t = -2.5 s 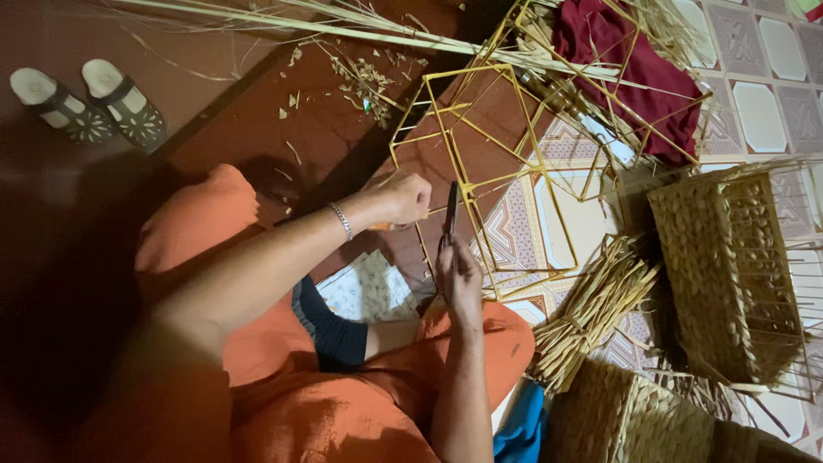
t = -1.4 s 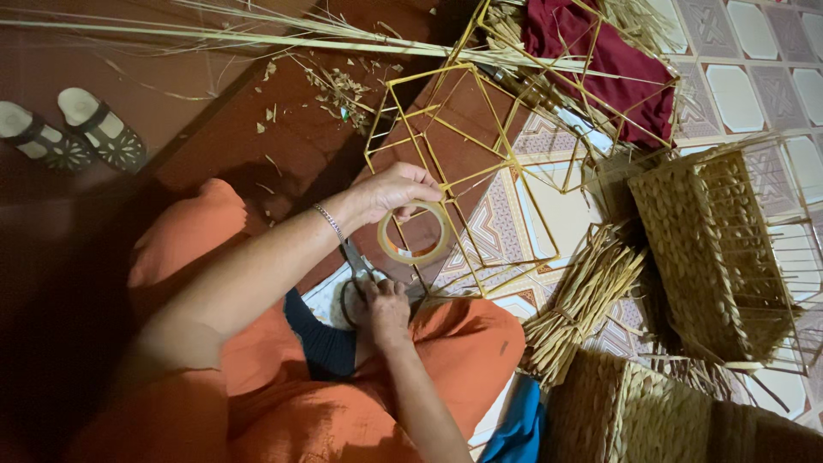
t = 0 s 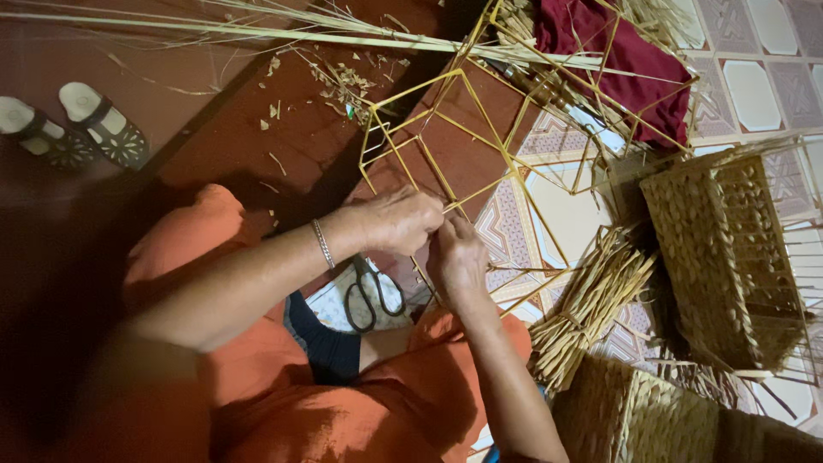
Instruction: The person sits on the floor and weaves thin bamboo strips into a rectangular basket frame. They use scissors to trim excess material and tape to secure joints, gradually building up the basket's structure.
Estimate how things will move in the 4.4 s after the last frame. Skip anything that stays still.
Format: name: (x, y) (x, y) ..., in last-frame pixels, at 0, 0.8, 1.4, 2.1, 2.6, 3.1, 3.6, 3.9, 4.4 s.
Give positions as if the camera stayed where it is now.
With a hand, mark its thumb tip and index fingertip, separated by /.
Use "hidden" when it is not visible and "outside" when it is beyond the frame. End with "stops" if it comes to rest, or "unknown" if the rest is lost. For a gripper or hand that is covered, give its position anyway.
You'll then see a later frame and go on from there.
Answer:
yellow rectangular basket frame: (460, 186) (446, 188) (444, 182) (451, 183) (449, 185) (448, 185) (446, 186) (443, 195) (441, 204)
roll of yellowish tape: hidden (385, 247) (374, 257) hidden hidden hidden hidden (343, 259) (342, 275)
left hand: (419, 230)/(420, 231) (420, 247)/(414, 240) (403, 258)/(398, 255) (388, 247)/(380, 247) (412, 255)/(409, 257) (402, 271)/(398, 272) (388, 271)/(399, 265) (386, 277)/(415, 248) (377, 298)/(389, 292)
right hand: (439, 233)/(437, 226) (525, 209)/(534, 196) (504, 168)/(516, 178) (444, 247)/(450, 239) (434, 249)/(441, 242) (437, 255)/(430, 244) (443, 184)/(449, 195) (464, 153)/(467, 165) (469, 146)/(472, 157)

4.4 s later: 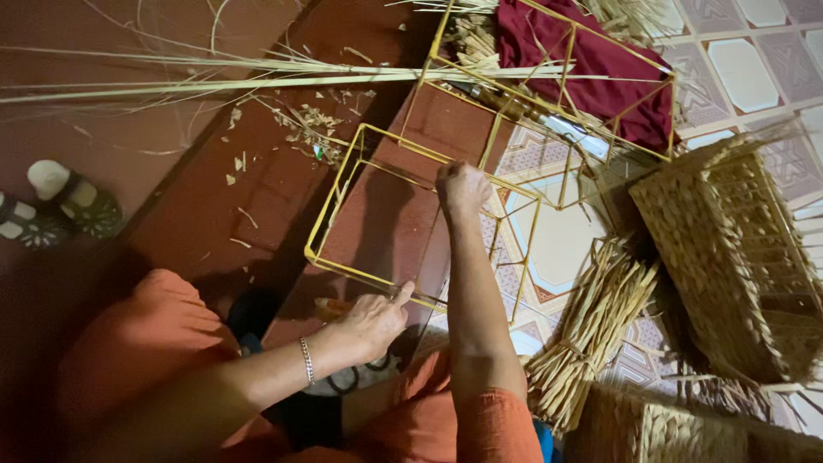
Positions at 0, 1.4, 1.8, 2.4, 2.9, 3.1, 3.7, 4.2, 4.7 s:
roll of yellowish tape: (334, 307) hidden hidden (303, 282) (336, 206) (356, 203) (377, 217) (409, 219) (425, 211)
left hand: (373, 327)/(384, 319) (368, 329)/(372, 326) (386, 301)/(392, 299) (347, 262)/(355, 258) (357, 269)/(379, 235) (366, 269)/(384, 228) (374, 240)/(380, 219) (368, 244)/(366, 220) (375, 223)/(382, 217)
right hand: (449, 160)/(454, 170) (530, 205)/(557, 187) (412, 332)/(404, 299) (362, 269)/(356, 258) (372, 255)/(367, 259) (386, 250)/(365, 239) (384, 239)/(385, 216) (372, 245)/(376, 223) (424, 246)/(433, 218)

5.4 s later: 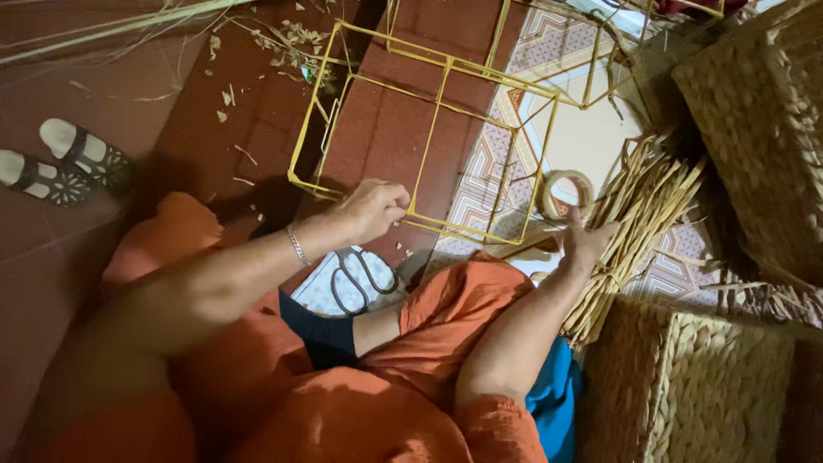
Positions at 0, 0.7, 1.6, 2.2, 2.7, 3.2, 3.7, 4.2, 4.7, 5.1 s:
yellow rectangular basket frame: (424, 135) (418, 136) (318, 132) (283, 93) (276, 146) (290, 121) (339, 92) (342, 108) (357, 142) (349, 131)
roll of yellowish tape: (566, 197) (541, 176) stops
left hand: (402, 211)/(399, 208) (400, 209)/(390, 210) (297, 141)/(301, 147) (272, 123)/(279, 121) (278, 102)/(275, 106) (270, 66)/(269, 59) (306, 77)/(305, 50) (325, 92)/(326, 81) (355, 113)/(354, 119) (370, 114)/(353, 94)
right hand: (574, 204)/(624, 215) (536, 180)/(546, 159) (482, 157)/(486, 124) (461, 132)/(424, 129) (445, 155)/(406, 153) (371, 197)/(368, 182) (426, 156)/(419, 145) (411, 160)/(415, 149) (405, 173)/(417, 180) (407, 175)/(408, 168)

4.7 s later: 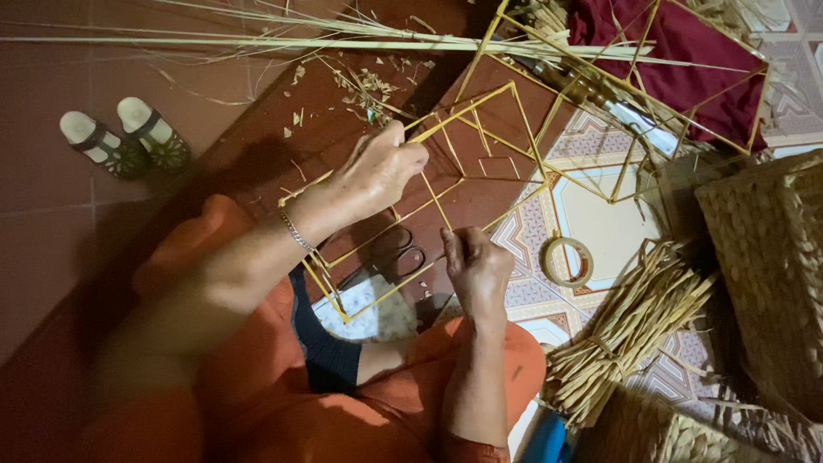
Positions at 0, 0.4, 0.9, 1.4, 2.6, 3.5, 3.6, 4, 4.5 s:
yellow rectangular basket frame: (418, 195) (416, 186) (428, 164) (420, 146) (413, 155) (441, 158) (444, 166) (408, 158) (394, 169)
black scissors: (386, 253) (386, 253) (384, 267) (401, 275) (539, 313) stops
left hand: (414, 167)/(412, 172) (428, 172)/(418, 152) (440, 150)/(446, 108) (435, 124)/(434, 108) (450, 159)/(449, 158) (337, 179)/(329, 179) (325, 190)/(319, 185) (281, 119)/(292, 119) (398, 192)/(398, 201)
right hand: (446, 230)/(455, 239) (448, 233)/(451, 226) (398, 268)/(382, 249) (412, 287)/(413, 263) (514, 235)/(508, 239) (567, 256)/(552, 251) (566, 251)/(544, 252) (511, 223)/(495, 241) (470, 218)/(460, 234)

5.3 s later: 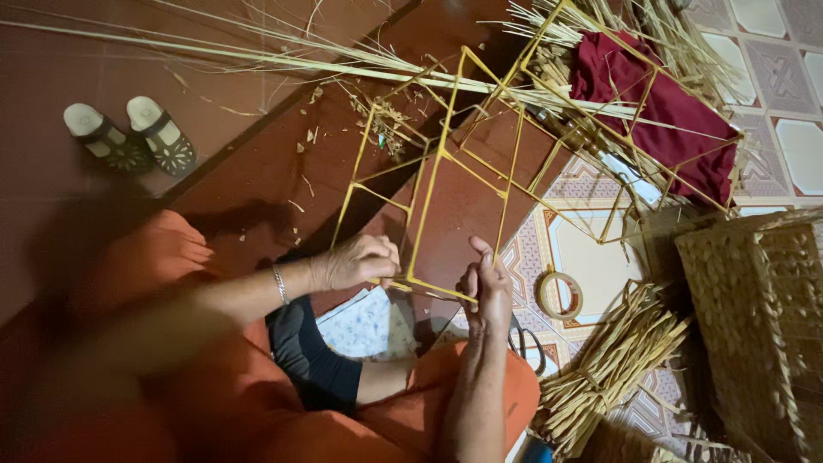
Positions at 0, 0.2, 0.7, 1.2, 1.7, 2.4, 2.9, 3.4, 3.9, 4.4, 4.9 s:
yellow rectangular basket frame: (431, 180) (440, 173) (429, 174) (430, 175) (422, 177) (436, 177) (437, 178) (433, 178) (459, 149) (476, 170) (470, 175)
left hand: (396, 272)/(381, 282) (388, 211)/(383, 218) (392, 178)/(379, 191) (388, 190)/(386, 191) (342, 79)/(364, 89) (366, 117)/(381, 119) (392, 172)/(392, 164) (367, 179)/(369, 174) (383, 187)/(388, 182) (381, 254)/(397, 243) (506, 150)/(486, 154)
right hand: (490, 254)/(474, 242) (486, 259)/(469, 247) (460, 266)/(445, 256) (465, 263)/(452, 256) (462, 266)/(451, 256) (476, 262)/(463, 254) (482, 261)/(469, 254) (470, 269)/(462, 258) (454, 255)/(451, 246) (453, 265)/(452, 253) (444, 259)/(445, 259)

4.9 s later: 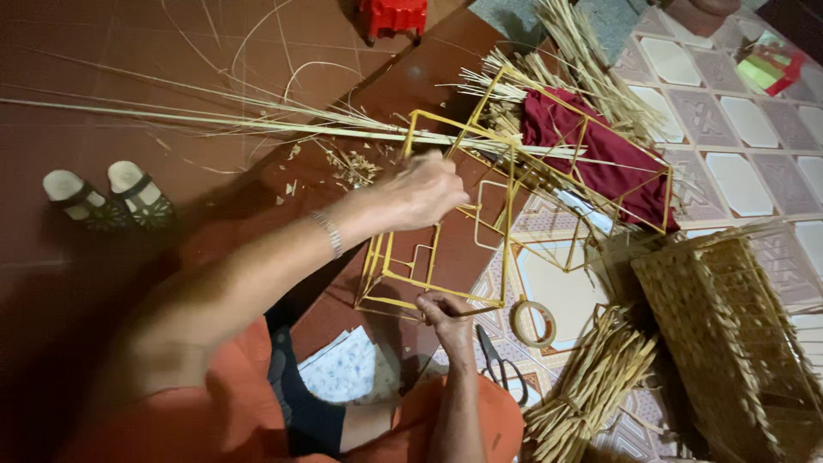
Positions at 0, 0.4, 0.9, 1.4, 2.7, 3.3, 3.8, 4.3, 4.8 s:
yellow rectangular basket frame: (437, 219) (430, 222) (424, 217) (418, 212) (427, 210) (444, 211) (462, 224) (467, 234) (463, 231)
left hand: (465, 195)/(448, 199) (464, 198)/(453, 202) (439, 196)/(444, 197) (441, 181)/(430, 189) (382, 115)/(374, 126) (386, 138)/(390, 161) (417, 125)/(437, 149) (427, 159)/(423, 174) (402, 160)/(406, 176)
right hand: (420, 300)/(421, 299) (408, 297)/(410, 297) (409, 301)/(415, 291) (410, 289)/(418, 277) (467, 272)/(500, 267) (499, 283)/(478, 279) (522, 300)/(499, 293) (542, 306)/(511, 301) (533, 299)/(503, 291)

